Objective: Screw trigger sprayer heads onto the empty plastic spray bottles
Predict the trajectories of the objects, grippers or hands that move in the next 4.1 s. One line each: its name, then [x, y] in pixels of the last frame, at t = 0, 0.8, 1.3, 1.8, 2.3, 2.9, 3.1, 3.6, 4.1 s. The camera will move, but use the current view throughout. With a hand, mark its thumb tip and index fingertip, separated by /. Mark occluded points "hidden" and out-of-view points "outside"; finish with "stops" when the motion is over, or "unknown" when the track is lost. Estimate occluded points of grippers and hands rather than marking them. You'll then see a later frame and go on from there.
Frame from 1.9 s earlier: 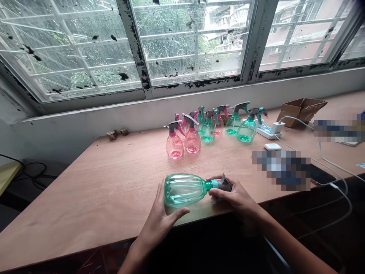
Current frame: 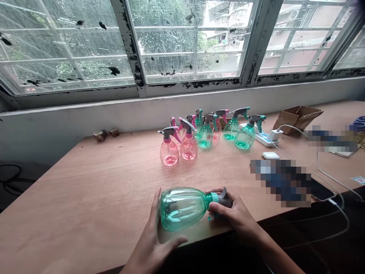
green spray bottle with gray trigger head: [189, 208] [189, 210] [190, 210] [190, 211] [192, 210] [196, 221] [191, 231] [201, 252] [197, 216]
left hand: [181, 231]/[161, 190] [183, 231]/[162, 188] [184, 233]/[164, 190] [184, 234]/[163, 190] [182, 230]/[161, 190] [187, 273]/[165, 203] [175, 244]/[164, 202] outside/[180, 219] [191, 237]/[182, 197]
right hand: [210, 206]/[207, 195] [209, 215]/[206, 201] [210, 215]/[206, 200] [210, 214]/[206, 201] [211, 211]/[208, 204] [218, 223]/[216, 213] [215, 240]/[212, 222] [234, 267]/[223, 238] [219, 199]/[220, 209]

